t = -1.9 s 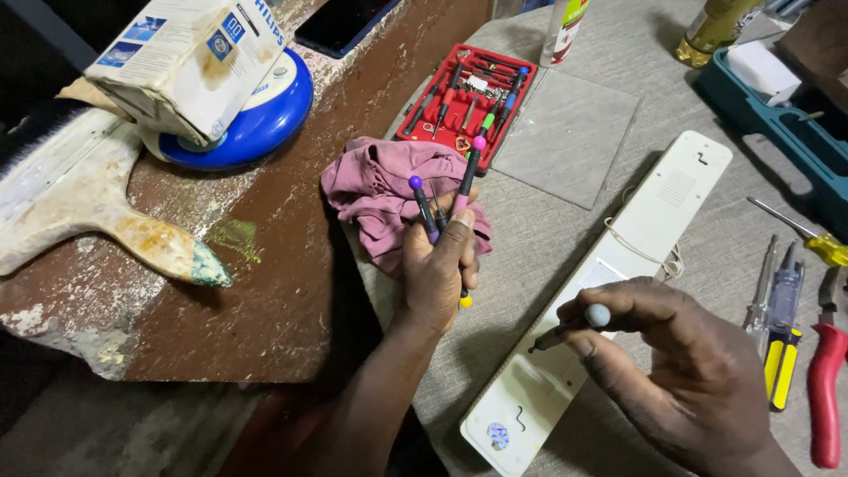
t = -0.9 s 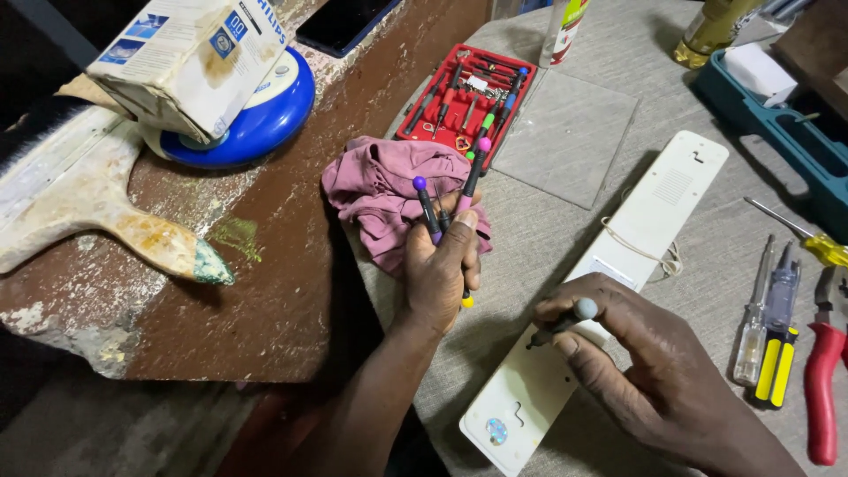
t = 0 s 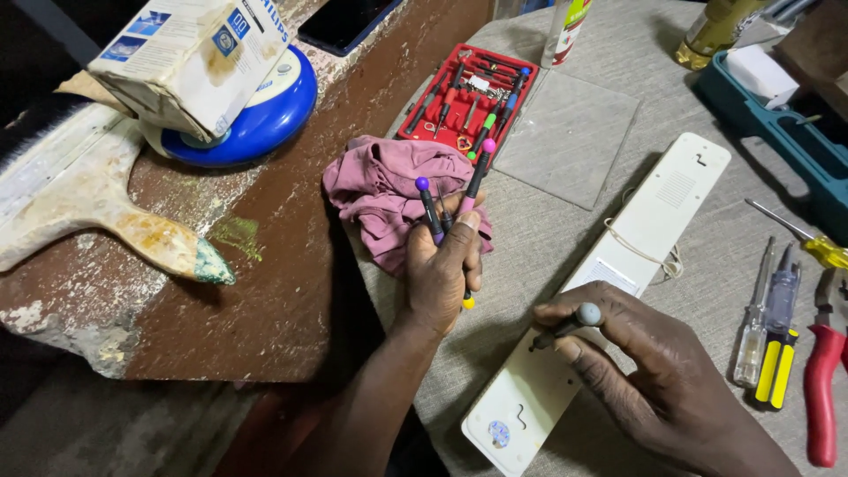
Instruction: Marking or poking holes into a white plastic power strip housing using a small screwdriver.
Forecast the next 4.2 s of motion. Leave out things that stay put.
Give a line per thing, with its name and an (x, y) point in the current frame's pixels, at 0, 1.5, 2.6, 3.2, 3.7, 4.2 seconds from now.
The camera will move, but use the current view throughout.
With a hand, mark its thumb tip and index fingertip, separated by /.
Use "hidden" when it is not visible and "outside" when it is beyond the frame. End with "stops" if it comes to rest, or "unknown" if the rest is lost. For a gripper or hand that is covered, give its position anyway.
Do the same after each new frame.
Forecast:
bunch of purple, pink and yellow precision screwdrivers: (457, 213) (563, 216) stops
grey-capped precision screwdriver: (562, 329) (576, 229) stops
blue-capped precision screwdriver: (511, 102) (511, 102) (514, 93) (671, 159) (617, 234) (623, 233)
left hand: (471, 213)/(485, 201) (488, 236)/(491, 185) (502, 133)/(482, 154) (584, 198)/(572, 206) (551, 285)/(559, 288) (539, 285)/(559, 283)
right hand: (563, 350)/(535, 318) (636, 218)/(596, 190) (661, 234)/(636, 209) (699, 199)/(689, 155) (641, 217)/(631, 222) (640, 215)/(644, 223)

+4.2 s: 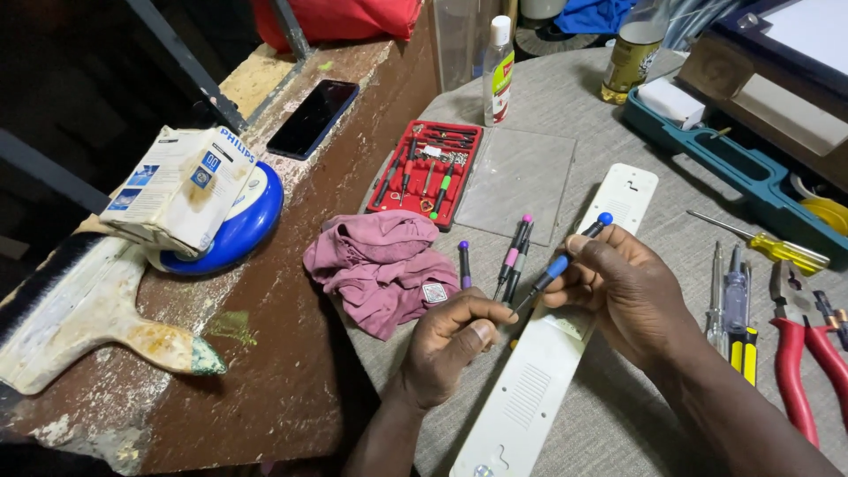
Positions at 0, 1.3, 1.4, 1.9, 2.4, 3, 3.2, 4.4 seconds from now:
blue-capped precision screwdriver: (559, 265) (512, 365) (514, 366) (507, 350) (530, 265) (506, 232) stops
green-capped precision screwdriver: (444, 186) (444, 186) (444, 186) (444, 186) (444, 186) (444, 186) (444, 186) (513, 295)
left hand: (489, 325)/(510, 320) (491, 321)/(516, 313) (491, 321)/(516, 312) (489, 330)/(518, 327) (512, 311)/(503, 327) (465, 219)/(447, 241) (442, 204)/(426, 218) (484, 261)/(488, 247)
right hand: (568, 247)/(574, 254) (523, 380)/(497, 366) (529, 380)/(495, 370) (502, 376)/(514, 353) (543, 286)/(548, 264) (551, 281)/(549, 277) (550, 281)/(549, 277) (536, 336)/(519, 302)

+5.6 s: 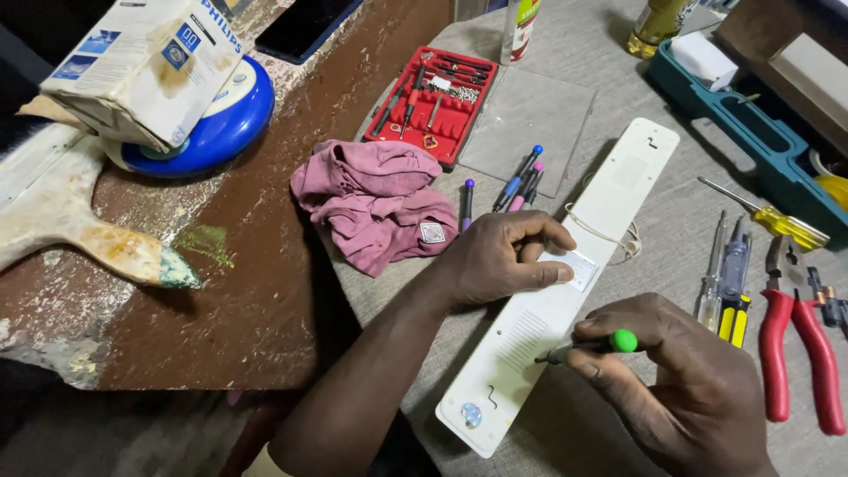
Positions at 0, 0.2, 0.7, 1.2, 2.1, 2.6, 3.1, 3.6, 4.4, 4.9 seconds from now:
green-capped precision screwdriver: (583, 348) (575, 353) (571, 353) (574, 349) (581, 363) (576, 350) (591, 356) (633, 303) (539, 311) (535, 310)
left hand: (567, 277)/(566, 255) (567, 277)/(566, 255) (567, 277)/(566, 256) (568, 278)/(566, 257) (570, 276)/(569, 259) (569, 277)/(568, 258) (568, 275)/(568, 260) (555, 260)/(569, 253) (543, 261)/(568, 250) (553, 261)/(569, 251)
right hand: (581, 359)/(587, 336) (569, 365)/(577, 343) (572, 368)/(552, 332) (566, 367)/(562, 343) (591, 386)/(573, 338) (566, 369)/(556, 299) (552, 369)/(583, 320) (631, 299)/(683, 231) (527, 324)/(546, 252) (510, 330)/(516, 278)

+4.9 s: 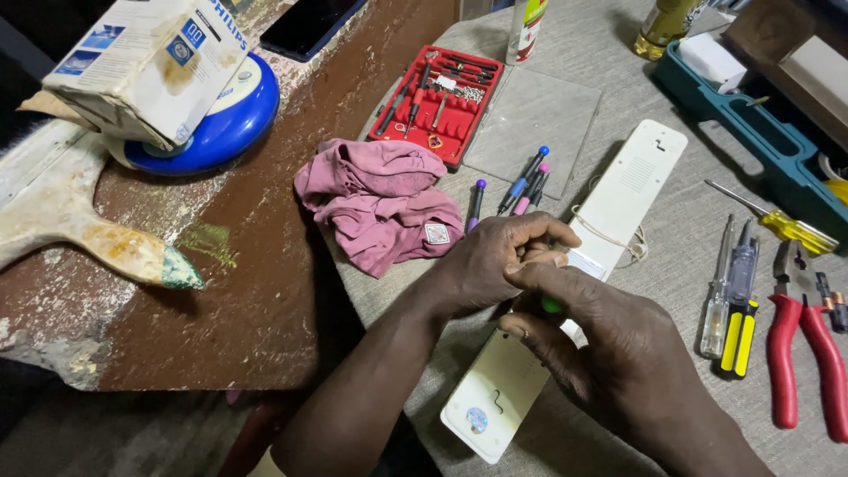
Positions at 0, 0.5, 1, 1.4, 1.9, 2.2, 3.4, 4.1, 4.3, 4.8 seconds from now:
green-capped precision screwdriver: (538, 311) (537, 318) (548, 310) (594, 303) (581, 302) (590, 242) (561, 218) stops
red-capped precision screwdriver: (419, 95) (419, 95) (419, 95) (419, 95) (419, 95) (421, 78) (604, 200) (586, 302) (565, 307) (540, 316)
left hand: (556, 262)/(572, 252) (557, 262)/(573, 252) (551, 267)/(573, 248) (453, 137)/(457, 132) (402, 125)/(394, 136) (391, 112)/(390, 118) (511, 230)/(529, 231) (535, 263)/(538, 233) (539, 274)/(547, 240) (540, 278)/(546, 248)
right hand: (513, 332)/(520, 279) (529, 336)/(508, 280) (537, 324)/(555, 263) (609, 282)/(636, 245) (594, 276)/(613, 238) (615, 219)/(639, 173) (628, 184)/(627, 183) (575, 308)/(584, 295) (553, 323)/(558, 302) (521, 342)/(543, 323)

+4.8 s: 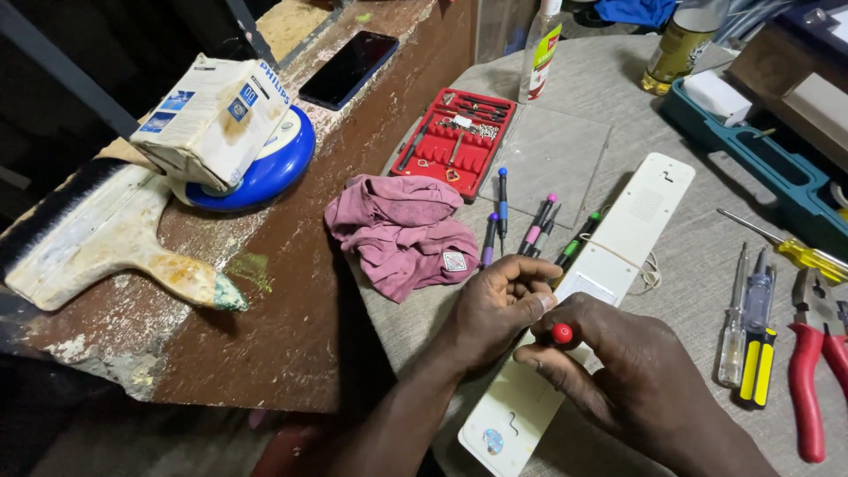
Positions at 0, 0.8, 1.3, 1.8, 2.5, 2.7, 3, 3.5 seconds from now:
white plastic power strip housing: (591, 285) (591, 285) (591, 285) (591, 285) (598, 301) (600, 300) (630, 304) (631, 312)
red-capped precision screwdriver: (550, 339) (548, 339) (544, 336) (539, 346) (702, 354) (678, 396) (626, 428) (609, 463)
left hand: (552, 304)/(558, 275) (547, 302)/(558, 275) (544, 299)/(557, 275) (548, 299)/(552, 274) (571, 394)/(525, 340) (565, 404)/(512, 345) (561, 399)/(536, 321) (523, 417)/(525, 330)
right hand: (533, 364)/(554, 346) (537, 361)/(532, 345) (531, 355)/(533, 344) (534, 359)/(513, 352) (702, 365)/(702, 346) (680, 406)/(688, 396) (639, 447)/(622, 409) outside/(598, 438)

